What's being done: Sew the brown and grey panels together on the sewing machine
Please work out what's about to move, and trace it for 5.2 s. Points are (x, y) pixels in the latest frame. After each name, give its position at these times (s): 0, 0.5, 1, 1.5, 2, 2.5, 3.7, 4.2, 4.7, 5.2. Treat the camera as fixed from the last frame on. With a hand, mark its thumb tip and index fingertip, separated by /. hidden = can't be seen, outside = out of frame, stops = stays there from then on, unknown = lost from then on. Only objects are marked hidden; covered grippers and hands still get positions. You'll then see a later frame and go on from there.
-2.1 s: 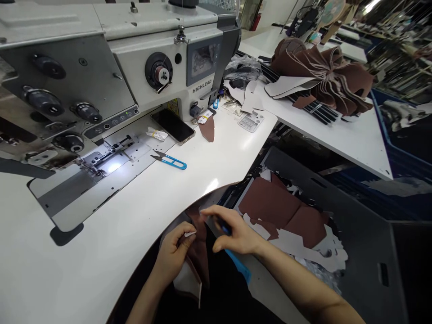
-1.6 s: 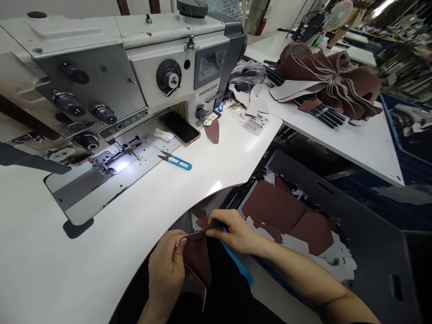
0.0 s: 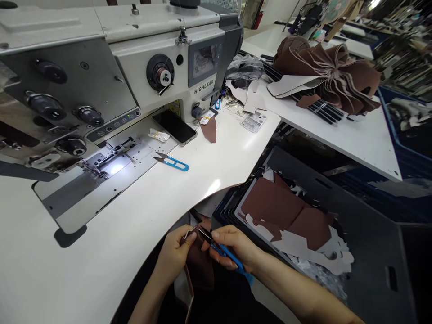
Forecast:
blue-handled scissors: (220, 248) (220, 248) (228, 228) (215, 226) (217, 221) (222, 244) (221, 239) (215, 230) (226, 218) (232, 213)
left hand: (197, 231)/(197, 242) (197, 232)/(196, 244) (202, 236)/(203, 247) (195, 235)/(198, 235) (201, 233)/(203, 235) (200, 230)/(200, 229) (201, 230)/(200, 233) (197, 231)/(196, 236) (203, 234)/(207, 220) (204, 228)/(206, 231)
right hand: (213, 231)/(206, 249) (213, 232)/(206, 251) (216, 242)/(210, 222) (205, 234)/(209, 232) (205, 227)/(209, 227) (216, 234)/(208, 239) (213, 227)/(210, 238) (207, 237)/(209, 235) (216, 228)/(219, 228) (224, 215)/(221, 209)

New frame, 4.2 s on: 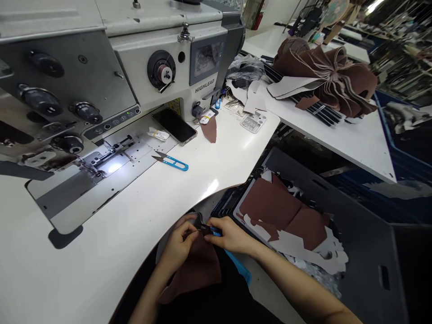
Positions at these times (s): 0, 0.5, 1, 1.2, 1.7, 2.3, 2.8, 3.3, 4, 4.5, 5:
blue-handled scissors: (214, 230) (225, 219) (232, 214) (229, 247) (226, 253) (230, 236) (216, 242) (223, 228) (229, 257) stops
brown and grey fabric panel: (196, 263) (195, 262) (197, 262) (198, 266) (199, 268) (206, 268) (201, 261) (201, 266) (198, 267) (200, 268) (202, 268)
left hand: (196, 232)/(195, 237) (202, 235)/(206, 220) (203, 229)/(205, 232) (204, 230)/(207, 235) (203, 233)/(207, 239) (217, 251)/(217, 265) (198, 244)/(198, 249) (202, 239)/(199, 238) (202, 236)/(205, 238) (204, 239)/(207, 245) (201, 243)/(204, 249)
right hand: (206, 238)/(208, 235) (215, 229)/(218, 229) (223, 216)/(221, 210) (225, 240)/(216, 249) (223, 241)/(213, 256) (227, 226)/(218, 237) (205, 249)/(213, 250) (211, 237)/(214, 237) (223, 242)/(216, 265) (221, 245)/(214, 265) (218, 250)/(221, 267)

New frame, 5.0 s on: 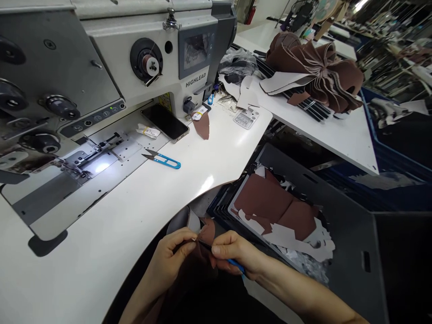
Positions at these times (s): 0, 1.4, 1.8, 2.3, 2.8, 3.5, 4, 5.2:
blue-handled scissors: (223, 256) (224, 258) (213, 243) (220, 229) (218, 221) (221, 255) (218, 258) (215, 222)
left hand: (195, 242)/(198, 248) (199, 246)/(203, 256) (191, 239)/(196, 242) (188, 237)/(190, 242) (200, 235)/(202, 240) (196, 236)/(198, 244) (196, 238)/(197, 247) (193, 243)/(199, 247)
right hand: (211, 248)/(214, 265) (216, 248)/(216, 266) (198, 253)/(205, 246) (207, 242)/(210, 242) (208, 229)/(210, 228) (216, 242)/(209, 264) (211, 244)/(209, 264) (206, 240)/(205, 237)

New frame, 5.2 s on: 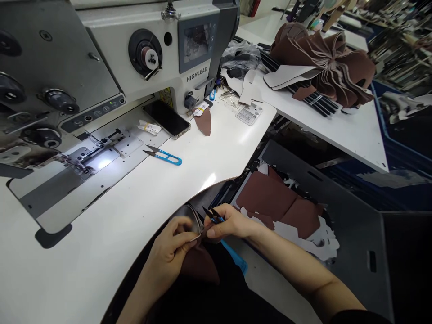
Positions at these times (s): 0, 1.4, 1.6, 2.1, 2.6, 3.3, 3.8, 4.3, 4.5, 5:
blue-handled scissors: (215, 218) (218, 249) (219, 239) (215, 232) (217, 216) (222, 250) (217, 249) (217, 230) (213, 227) (215, 230)
left hand: (193, 239)/(199, 243) (194, 231)/(193, 244) (198, 236)/(196, 250) (195, 235)/(192, 250) (191, 229)/(186, 240) (192, 227)/(189, 236) (192, 228)/(190, 239) (195, 234)/(191, 246) (181, 232)/(181, 243) (193, 234)/(199, 220)
right hand: (206, 236)/(205, 233) (209, 234)/(204, 255) (210, 230)/(211, 248) (200, 241)/(208, 237) (211, 224)/(210, 215) (214, 234)/(208, 253) (211, 234)/(205, 251) (204, 250)/(202, 223) (202, 234)/(206, 230) (204, 243)/(210, 237)

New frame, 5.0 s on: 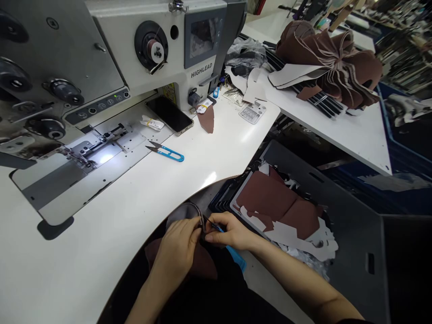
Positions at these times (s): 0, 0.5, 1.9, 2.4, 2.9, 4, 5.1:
blue-handled scissors: (217, 227) (227, 206) (227, 230) (203, 227) (219, 215) (225, 246) (222, 220)
brown and grey fabric panel: (196, 258) (194, 254) (193, 257) (190, 261) (187, 267) (192, 255) (192, 255)
left hand: (194, 230)/(200, 217) (201, 227)/(204, 229) (202, 230)/(201, 237) (191, 237)/(189, 224) (197, 235)/(203, 220) (196, 229)/(200, 232) (189, 226)/(192, 231)
right hand: (205, 239)/(211, 234) (219, 210)/(219, 203) (219, 214)/(217, 232) (193, 237)/(196, 231) (207, 230)/(212, 226) (217, 233)/(210, 254) (211, 229)/(214, 221)

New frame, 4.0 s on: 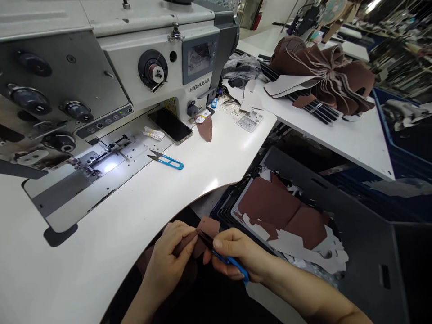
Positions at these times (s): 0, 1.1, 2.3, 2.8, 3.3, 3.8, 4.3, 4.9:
blue-handled scissors: (221, 254) (219, 227) (217, 259) (213, 237) (224, 231) (216, 215) (214, 254) (214, 253)
brown and grey fabric panel: (190, 263) (190, 263) (188, 260) (190, 266) (183, 265) (184, 269) stops
left hand: (194, 237)/(198, 239) (187, 234)/(190, 239) (188, 238)/(189, 239) (195, 247)/(197, 252) (177, 237)/(178, 242) (191, 234)/(198, 235) stops
right hand: (213, 240)/(208, 262) (208, 237)/(212, 228) (206, 244)/(203, 264) (201, 264)/(199, 235) (212, 244)/(218, 238) (211, 222)/(211, 215) (208, 241)/(195, 255) (211, 239)/(199, 257)

